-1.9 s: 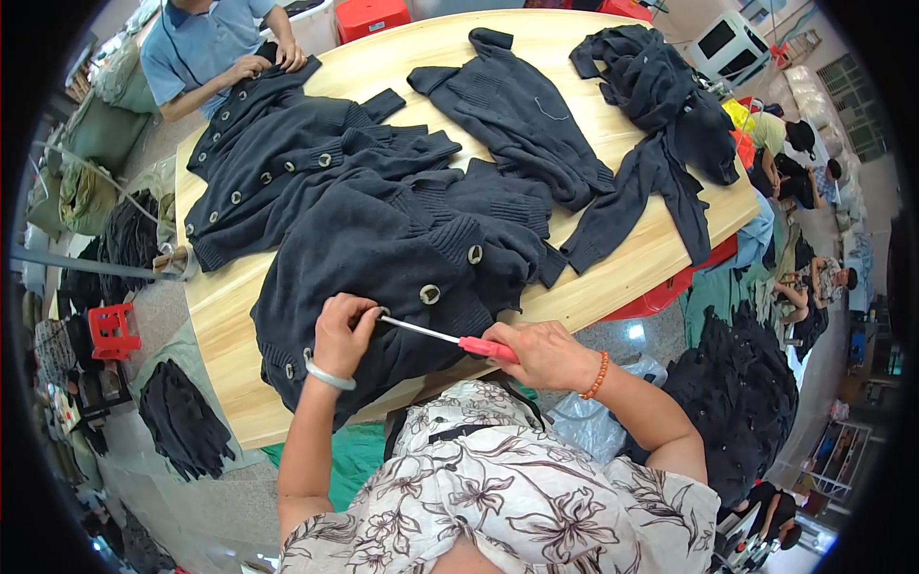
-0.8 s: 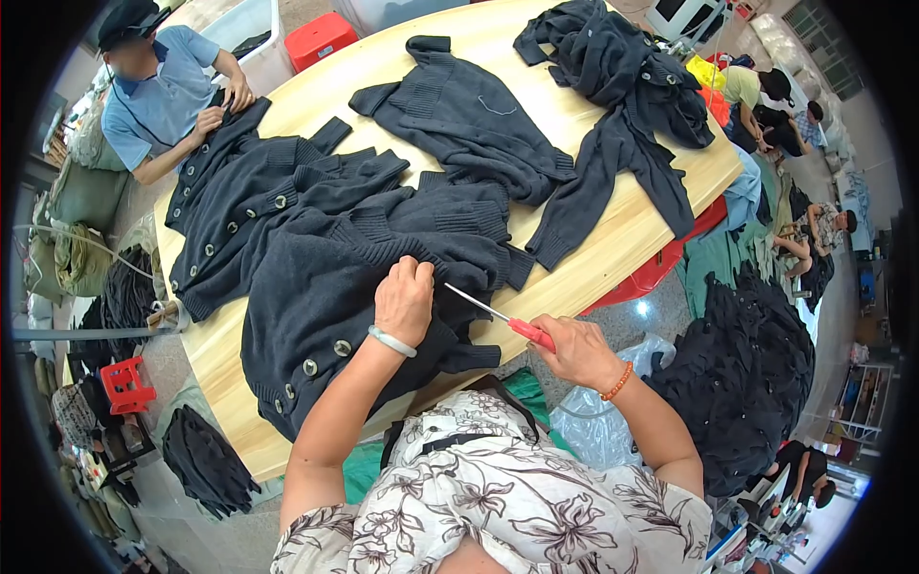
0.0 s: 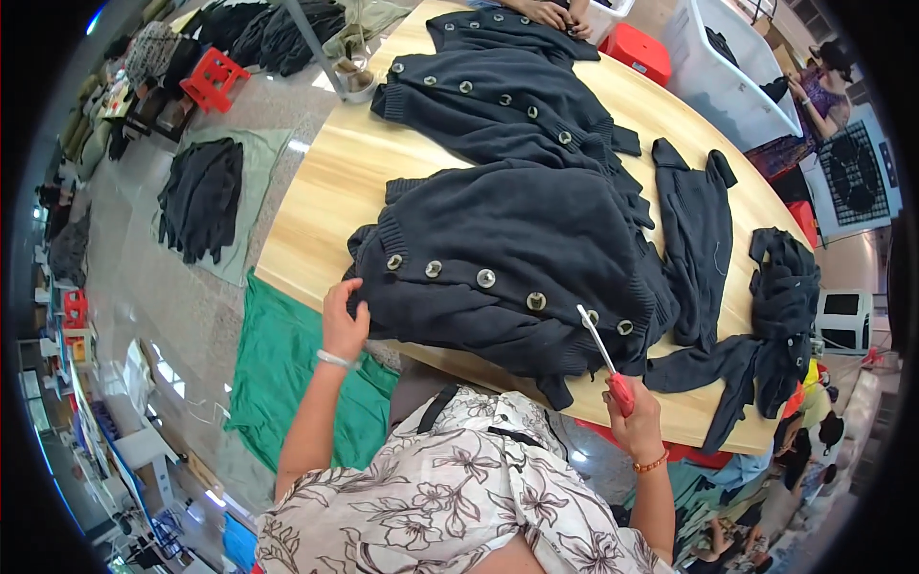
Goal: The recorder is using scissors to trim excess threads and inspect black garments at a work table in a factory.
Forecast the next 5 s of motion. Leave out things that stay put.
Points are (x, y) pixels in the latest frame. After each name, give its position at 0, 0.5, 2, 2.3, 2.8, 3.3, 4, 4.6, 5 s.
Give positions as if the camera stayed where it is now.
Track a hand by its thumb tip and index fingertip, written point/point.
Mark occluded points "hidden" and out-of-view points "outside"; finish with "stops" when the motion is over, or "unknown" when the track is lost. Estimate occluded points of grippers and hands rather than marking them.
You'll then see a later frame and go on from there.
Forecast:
red-handled thread trimming scissors: (617, 383) (518, 374) (613, 385) (639, 373) (657, 334) (614, 299) (576, 349) (567, 374) (505, 394)
left hand: (364, 303)/(357, 282) (381, 270)/(376, 264) (439, 366)/(441, 347) (431, 318)/(439, 291) (372, 288)/(373, 286) (401, 257)/(360, 222) (412, 237)/(385, 231) (415, 267)/(395, 241) (422, 235)/(424, 224)
right hand: (608, 398)/(613, 382) (528, 387)/(517, 357) (587, 405)/(589, 386) (606, 393)/(609, 382) (616, 354)/(622, 345) (586, 313)/(590, 309) (562, 360)/(572, 348) (557, 385)/(567, 372) (515, 410)/(510, 386)

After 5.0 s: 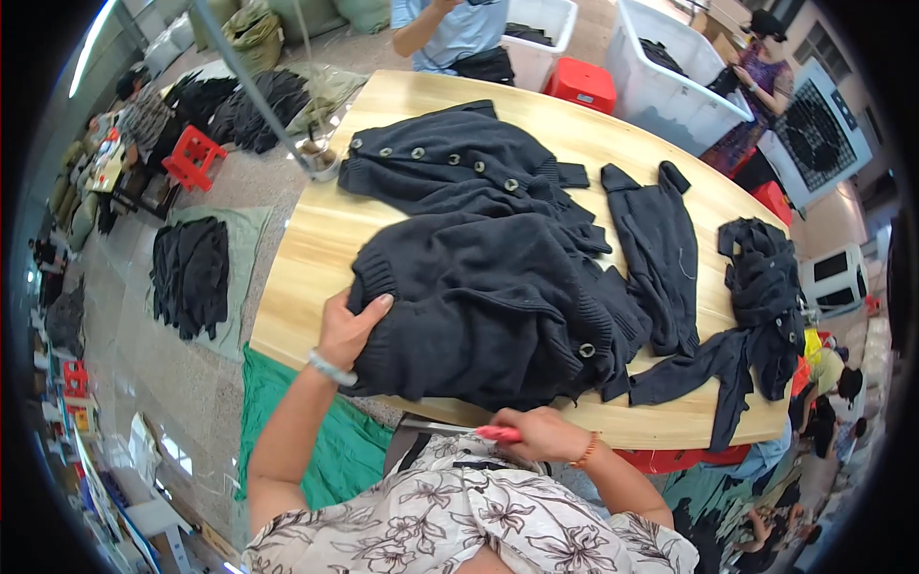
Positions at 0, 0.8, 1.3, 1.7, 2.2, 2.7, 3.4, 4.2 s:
red-handled thread trimming scissors: (488, 432) (580, 328) (626, 264) (571, 289) (641, 182) (614, 295) (634, 335) (667, 297)
black buttoned cardigan: (474, 304) (586, 96) (466, 171) (453, 173) (453, 159) stops
left hand: (388, 299)/(390, 289) outside (388, 218)/(384, 202) (417, 228)/(406, 216) (493, 152)/(498, 148) (411, 271)/(417, 248) (357, 296)/(366, 285) (342, 307)/(346, 304)
right hand: (500, 445)/(493, 424) (661, 330)/(666, 319) (601, 285)/(621, 292) (551, 324)/(572, 301) (625, 217)/(645, 213) (588, 336)/(610, 312) (639, 356)/(651, 344) (647, 333)/(651, 331)

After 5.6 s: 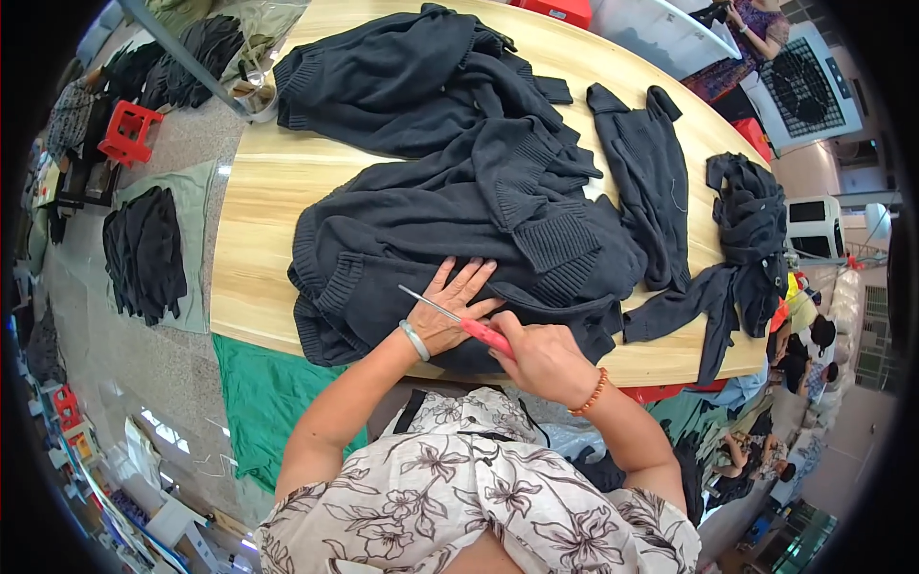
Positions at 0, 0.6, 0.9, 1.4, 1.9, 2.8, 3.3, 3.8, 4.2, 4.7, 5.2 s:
red-handled thread trimming scissors: (475, 329) (542, 360) (541, 363) (587, 382) (580, 388) (564, 340) (565, 181) (658, 138) (610, 130) (532, 109) (655, 127)
black buttoned cardigan: (459, 258) (489, 266) (504, 255) (501, 263) (493, 257) (455, 266) (446, 254) (492, 219) (484, 257) (481, 249) (468, 245)
left hand: (485, 320)/(496, 299) (498, 271)/(508, 259) (501, 265)/(508, 251) (572, 301)/(579, 294) (566, 307)/(571, 303) (379, 336)/(382, 320) (325, 221)/(306, 217) (346, 331)/(366, 307) (374, 233)/(358, 221) (371, 269)/(361, 231) (345, 200)/(341, 198)
right hand: (506, 354)/(511, 331) (552, 388)/(563, 368) (552, 389)/(563, 373) (585, 403)/(596, 391) (579, 410)/(589, 394) (554, 351)/(568, 350) (532, 238)/(565, 204) (647, 173)/(655, 175) (607, 159)/(612, 166) (540, 139)/(549, 127) (642, 167)/(648, 158)

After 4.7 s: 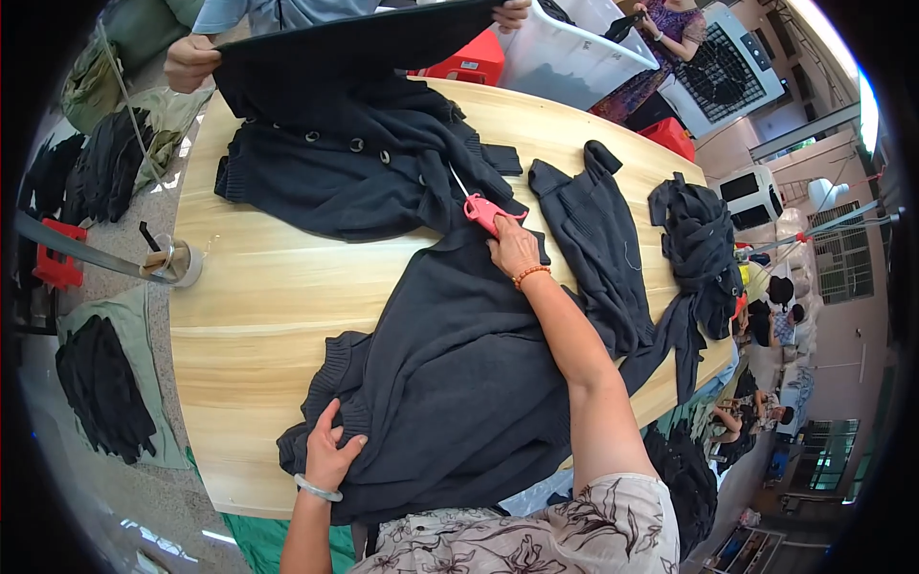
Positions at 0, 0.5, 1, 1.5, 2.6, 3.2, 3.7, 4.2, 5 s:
red-handled thread trimming scissors: (478, 208) (623, 227) (625, 407) (506, 485) (540, 479) (558, 480) (555, 481) (576, 468) (588, 468)
black buttoned cardigan: (459, 380) (459, 406) (467, 407) (461, 409) (483, 410) (502, 409) (512, 405) (499, 392) (516, 394)
left hand: (364, 438)/(338, 396) (317, 384)/(312, 385) (363, 489)/(370, 468) (370, 481)/(359, 470) (457, 467)/(449, 454) (493, 459)/(492, 448) (504, 442)/(507, 440) (523, 423)/(531, 415) (549, 418)/(559, 406)
right hand: (492, 242)/(499, 225) (612, 274)/(618, 262) (627, 425)/(638, 415) (524, 497)/(524, 478) (559, 493)/(551, 477) (569, 495)/(567, 477) (570, 497)/(570, 481) (585, 484)/(585, 471) (591, 485)/(592, 472)

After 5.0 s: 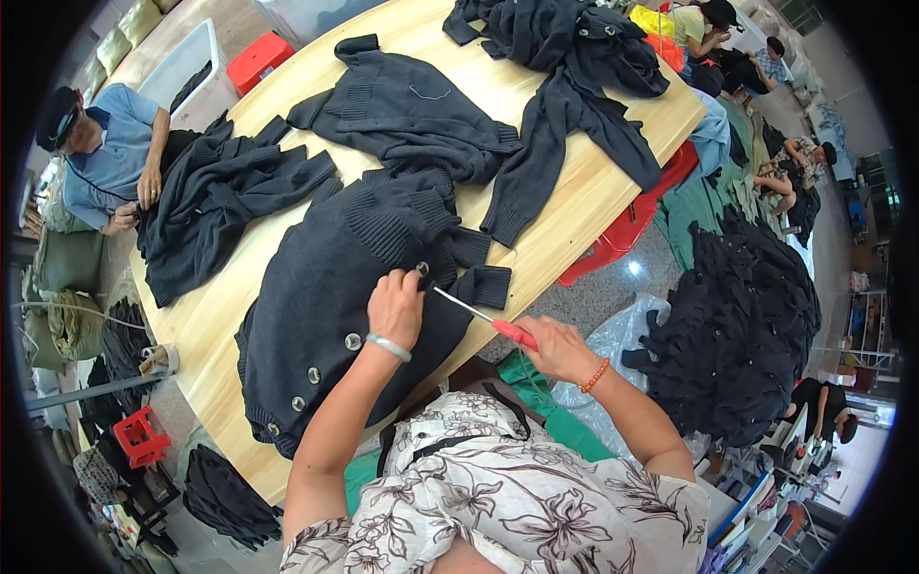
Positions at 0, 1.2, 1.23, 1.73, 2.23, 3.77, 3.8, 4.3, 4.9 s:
red-handled thread trimming scissors: (504, 327) (449, 309) (446, 309) (440, 310) (442, 318) (478, 336) (476, 347) (382, 431) hidden
black buttoned cardigan: (352, 294) (342, 315) (340, 317) (337, 330) (342, 319) (317, 325) (314, 331) (264, 358) (282, 303)
left hand: (419, 295)/(416, 278) (313, 432)/(285, 437) (314, 436)/(284, 443) (343, 449)/(331, 439) (298, 406)/(274, 416) (311, 397)/(281, 373) (294, 399)/(267, 377) (119, 420)/(109, 368) (127, 438)/(125, 398)
right hand: (520, 346)/(517, 330) (459, 319)/(445, 308) (456, 320)/(442, 309) (450, 322)/(436, 313) (452, 329)/(437, 320) (491, 345)/(470, 337) (489, 355)/(466, 348) (393, 431)/(361, 413) (410, 237)/(385, 218)

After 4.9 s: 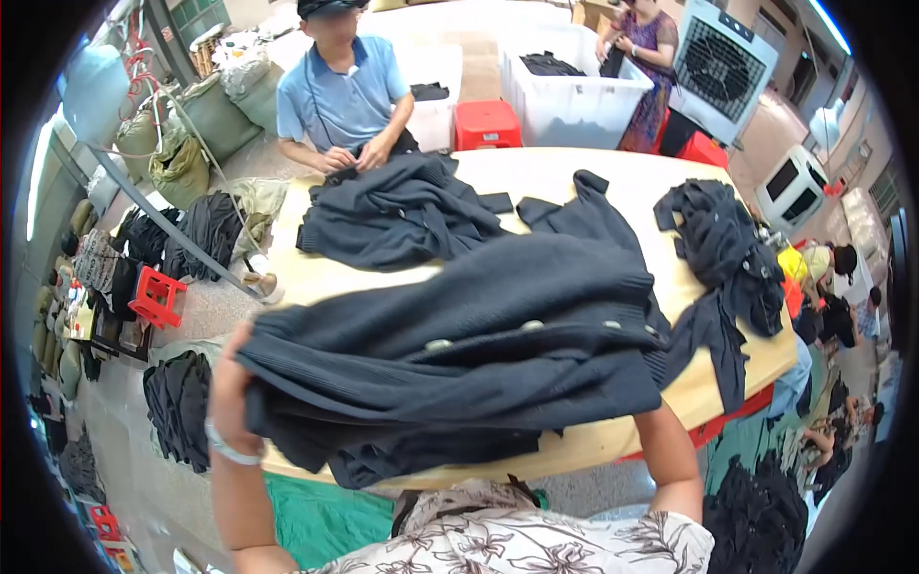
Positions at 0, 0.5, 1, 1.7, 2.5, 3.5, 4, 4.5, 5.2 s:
red-handled thread trimming scissors: hidden hidden (563, 283) (555, 278) (553, 396) (566, 305) (595, 301) (625, 356) (619, 399)
black buttoned cardigan: (459, 352) (437, 253) (406, 250) stops
black buttoned cardigan: (438, 452) (438, 452) (438, 452) (438, 452) (423, 373) (457, 374) (459, 375) (485, 378) (485, 378)
left hand: (248, 345)/(273, 312) (287, 234)/(297, 220) (330, 355)/(324, 340) (329, 308)/(337, 294) (385, 457)/(391, 436) (377, 439)/(365, 418) (354, 453)/(350, 443) (408, 420)/(407, 401) (560, 392)/(565, 350)
right hand: (581, 368)/(571, 343) (561, 246)/(549, 226) (584, 294)/(570, 276) (557, 295)/(571, 297) (537, 426)/(548, 404) (557, 338)/(565, 329) (572, 334)/(582, 338) (635, 372)/(644, 366) (624, 420)/(633, 411)

